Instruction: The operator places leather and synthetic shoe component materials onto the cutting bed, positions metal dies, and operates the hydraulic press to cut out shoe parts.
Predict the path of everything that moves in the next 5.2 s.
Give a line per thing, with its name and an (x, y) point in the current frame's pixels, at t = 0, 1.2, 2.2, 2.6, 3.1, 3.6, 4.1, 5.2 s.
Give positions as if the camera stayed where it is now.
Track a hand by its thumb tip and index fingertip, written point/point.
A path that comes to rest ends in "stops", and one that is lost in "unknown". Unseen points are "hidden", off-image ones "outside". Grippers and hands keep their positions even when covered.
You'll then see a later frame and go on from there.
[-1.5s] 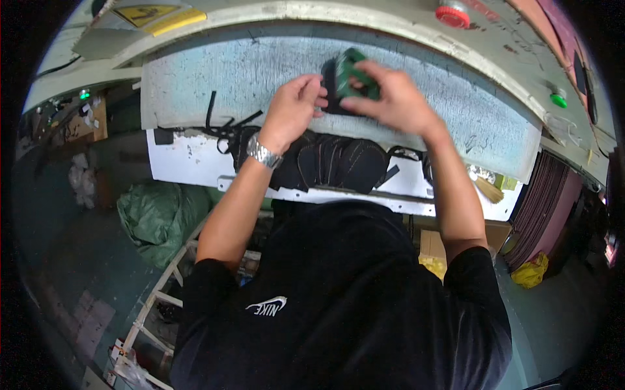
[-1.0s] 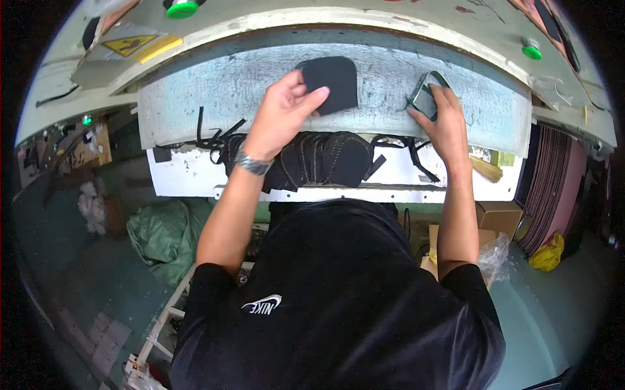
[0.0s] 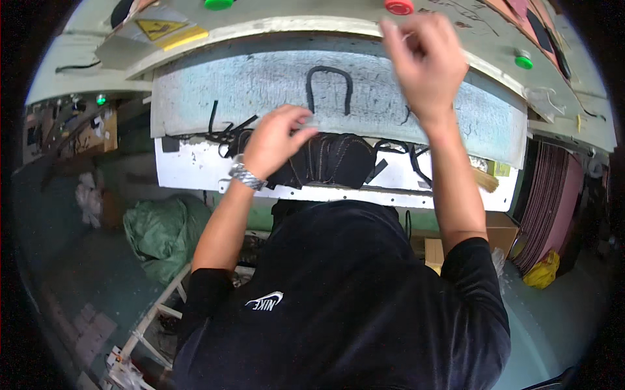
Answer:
green metal cutting die: (442, 104) (442, 104) (428, 103) (350, 84) (347, 86) stops
black rounded fabric piece: (351, 161) (376, 172) (346, 87) stops
left hand: (314, 132)/(309, 119) (320, 149)/(319, 142) (328, 113)/(319, 87) (328, 114)/(325, 91) (328, 115)/(325, 92) (328, 117)/(327, 93) (327, 117)/(327, 94) (323, 111)/(325, 90)
right hand: (383, 24)/(398, 30) (384, 161)/(387, 146) (423, 130)/(442, 110) (361, 115)/(367, 82) (359, 117)/(362, 83) (362, 119)/(364, 85) (362, 119)/(369, 79) (364, 113)/(366, 79)

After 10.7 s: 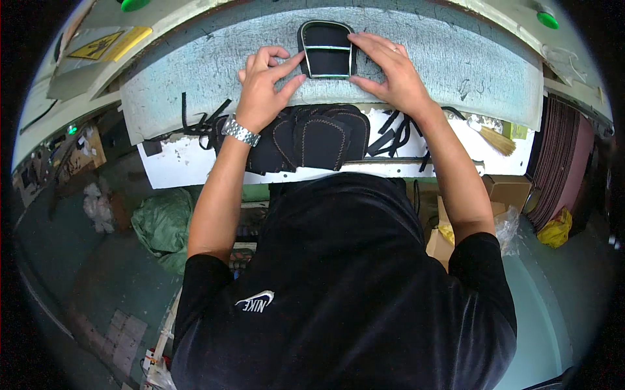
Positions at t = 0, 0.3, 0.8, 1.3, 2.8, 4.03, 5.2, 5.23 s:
green metal cutting die: (327, 49) (328, 48) (326, 63) hidden (320, 54) (436, 67) (473, 90) (473, 90)
black rounded fabric piece: (327, 53) (327, 53) (327, 53) (327, 53) (327, 53) (332, 65) (378, 82) (378, 82)
black U-shaped trim strip: hidden hidden hidden hidden hidden (326, 34) (356, 180) (357, 178)
sliding press tray with pale blue cutting mat: (329, 97) (329, 97) (338, 90) (340, 88) (334, 97) stops
left hand: (302, 82)/(302, 59) (302, 81)/(304, 58) (324, 175)/(326, 161) (329, 170)/(331, 154) (295, 67)/(300, 55) (331, 68)/(312, 43) (323, 123)/(340, 104) (323, 122)/(338, 104)
right hand: (355, 79)/(350, 39) (355, 79)/(352, 38) (521, 84)/(501, 79) (380, 163)/(391, 148) (327, 83)/(320, 51) (427, 85)/(437, 58) (401, 66)/(392, 62) (402, 66)/(392, 62)

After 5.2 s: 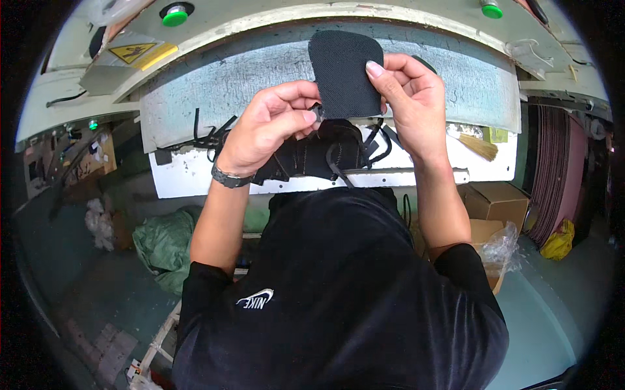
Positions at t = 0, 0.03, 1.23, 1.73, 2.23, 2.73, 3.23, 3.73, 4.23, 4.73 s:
green metal cutting die: (424, 64) (424, 64) (424, 64) (424, 64) (424, 64) (424, 64) (424, 64) (424, 64) (424, 85) (454, 91)
black rounded fabric piece: (347, 74) (346, 74) (402, 43) (383, 50) (326, 86) (329, 92) (345, 70) (340, 71) outside hidden
black U-shaped trim strip: (317, 111) (318, 111) (267, 83) (199, 87) stops
left hand: (311, 115)/(325, 102) (311, 114)/(324, 102) (315, 102)/(317, 110) (261, 110)/(253, 79) (328, 63)/(325, 60) (303, 52)/(324, 62) (302, 64)/(331, 69) (299, 64)/(314, 76) outside (325, 131)/(321, 119)
right hand: (371, 67)/(366, 68) (371, 67)/(366, 67) (404, 61)/(406, 39) (396, 64)/(389, 41) (405, 73)/(354, 96) (374, 102)/(360, 106) (362, 126)/(354, 110) (380, 123)/(381, 115) (412, 106)/(429, 78) (441, 105)/(456, 86)

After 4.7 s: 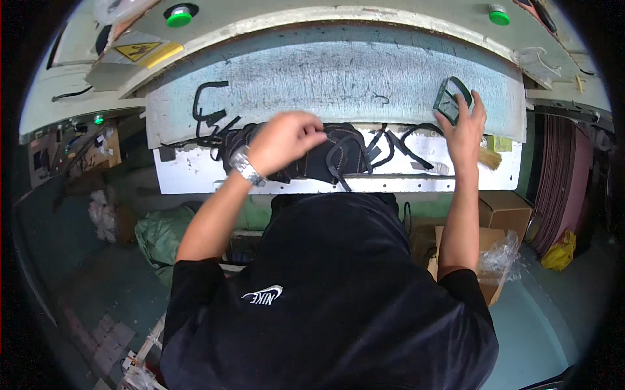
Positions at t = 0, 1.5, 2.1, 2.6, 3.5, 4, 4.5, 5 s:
green metal cutting die: (452, 100) (452, 104) (453, 103) (357, 78) (325, 81) (325, 83) (323, 82) (323, 78)
black rounded fabric piece: (323, 161) (305, 151) (320, 79) stops
left hand: (321, 137)/(318, 126) (293, 126)/(294, 124) (310, 81)/(301, 62) (315, 105)/(309, 88) (306, 111)/(304, 90) (305, 112)/(304, 93) (305, 112)/(304, 91) (297, 103)/(301, 88)
right hand: (439, 115)/(455, 96) (345, 165)/(340, 151) (448, 124)/(466, 105) (361, 106)/(372, 75) (340, 108)/(339, 71) unknown

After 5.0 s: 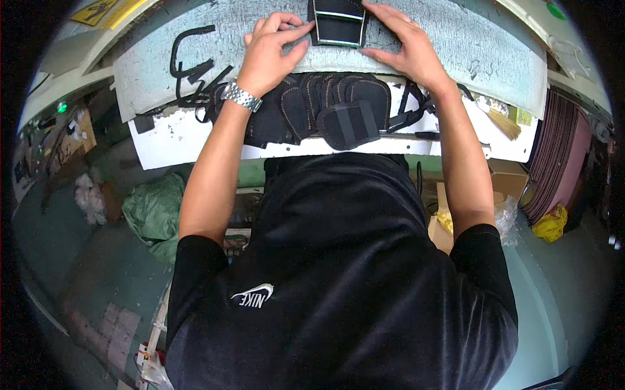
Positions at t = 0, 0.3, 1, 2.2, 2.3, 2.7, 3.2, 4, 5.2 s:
green metal cutting die: (339, 19) (339, 18) (338, 17) (336, 21) (338, 20) (338, 20) (338, 20) (338, 20) (441, 36)
sliding press tray with pale blue cutting mat: (329, 68) (329, 68) (329, 68) (329, 68) (329, 68) (339, 61) (342, 63) (343, 59) (337, 68)
left hand: (306, 47)/(311, 29) (306, 45)/(310, 29) (305, 43)/(310, 28) (306, 50)/(312, 31) (307, 62)/(311, 44) (320, 152)/(317, 131) (319, 143)/(318, 125) (322, 144)/(317, 122) (338, 34)/(328, 31)
right hand: (371, 55)/(368, 3) (368, 50)/(367, 3) (371, 51)/(371, 2) (365, 53)/(366, 9) (376, 51)/(382, 10) (556, 66)/(539, 53) (405, 128)/(413, 122) (396, 142)/(406, 127) (429, 51)/(443, 27)

